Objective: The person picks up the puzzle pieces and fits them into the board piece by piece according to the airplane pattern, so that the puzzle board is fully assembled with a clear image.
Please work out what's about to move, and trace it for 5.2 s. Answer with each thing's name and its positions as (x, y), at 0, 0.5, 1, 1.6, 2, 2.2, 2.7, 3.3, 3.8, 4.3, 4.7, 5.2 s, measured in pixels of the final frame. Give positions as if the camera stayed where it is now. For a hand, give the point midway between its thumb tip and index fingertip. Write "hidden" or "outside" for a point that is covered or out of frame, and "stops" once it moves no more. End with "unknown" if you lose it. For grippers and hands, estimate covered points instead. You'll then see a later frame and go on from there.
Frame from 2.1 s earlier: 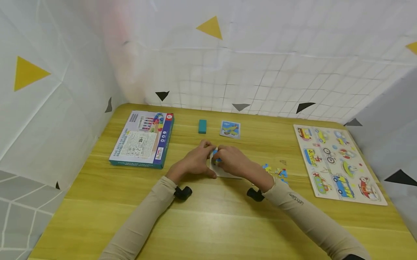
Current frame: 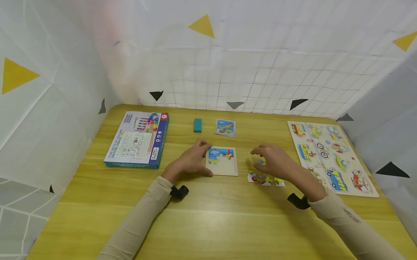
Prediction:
yellow and blue airplane body puzzle piece: (261, 164) (261, 164) (261, 165) (261, 164) (257, 160) (253, 158) (246, 158) (236, 157) (231, 157) (224, 157) (221, 158) (219, 159)
right hand: (257, 161) (261, 166) (261, 168) (261, 167) (257, 165) (254, 164) (246, 162) (236, 160) (231, 160) (225, 160) (222, 160) (220, 161)

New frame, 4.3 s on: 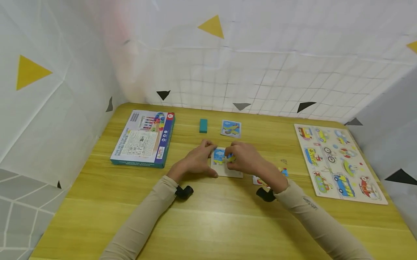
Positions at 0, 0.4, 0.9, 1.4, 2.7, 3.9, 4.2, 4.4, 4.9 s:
right hand: (231, 161) (227, 161) (226, 162) (226, 162) (250, 161) (278, 167) (282, 170) stops

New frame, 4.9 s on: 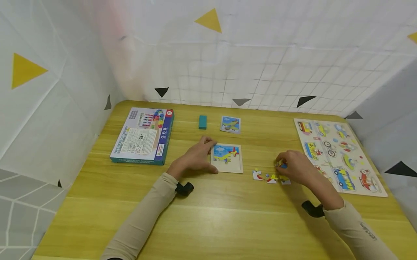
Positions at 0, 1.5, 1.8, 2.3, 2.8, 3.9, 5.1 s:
mostly blue puzzle piece: (283, 166) (278, 161) (273, 159) (263, 157) (254, 158) (238, 158) (235, 157)
right hand: (281, 166) (276, 161) (272, 159) (261, 158) (251, 158) (238, 159) (234, 160)

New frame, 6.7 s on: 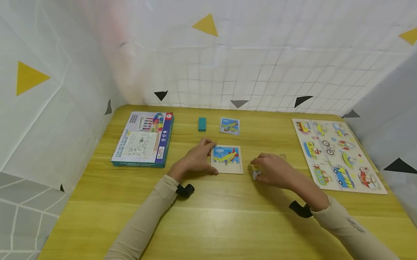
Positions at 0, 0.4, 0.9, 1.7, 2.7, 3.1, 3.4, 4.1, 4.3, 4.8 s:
white and red corner puzzle piece: (256, 175) (256, 175) (255, 172) (241, 167) (227, 166) (222, 165) (220, 165) stops
right hand: (258, 171) (257, 175) (257, 175) (243, 170) (228, 169) (223, 168) (221, 168) (219, 170) (219, 169) (223, 165)

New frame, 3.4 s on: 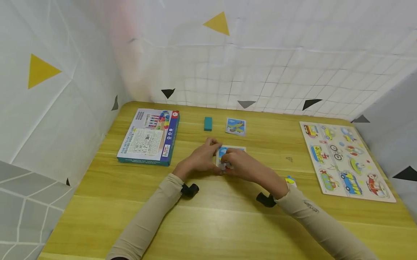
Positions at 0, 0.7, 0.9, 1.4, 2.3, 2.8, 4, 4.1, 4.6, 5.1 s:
yellow, red and white puzzle piece: hidden hidden hidden hidden (274, 175) (278, 179) (275, 178) (274, 176) (262, 172) (255, 170)
right hand: (227, 169) (225, 170) (224, 169) (228, 166) (269, 172) (275, 182) (274, 180) (273, 179) (262, 173) (256, 172)

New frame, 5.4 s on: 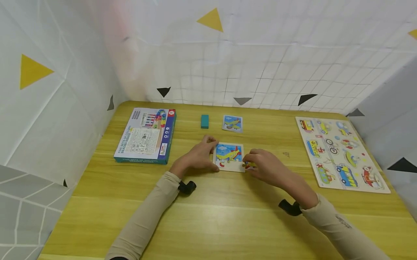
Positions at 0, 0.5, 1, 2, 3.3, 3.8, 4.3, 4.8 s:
yellow, red and white puzzle piece: (249, 165) (242, 163) (235, 164) (227, 164) stops
right hand: (249, 168) (243, 166) (238, 167) (230, 168) (229, 168) (230, 168) (243, 165) (259, 167)

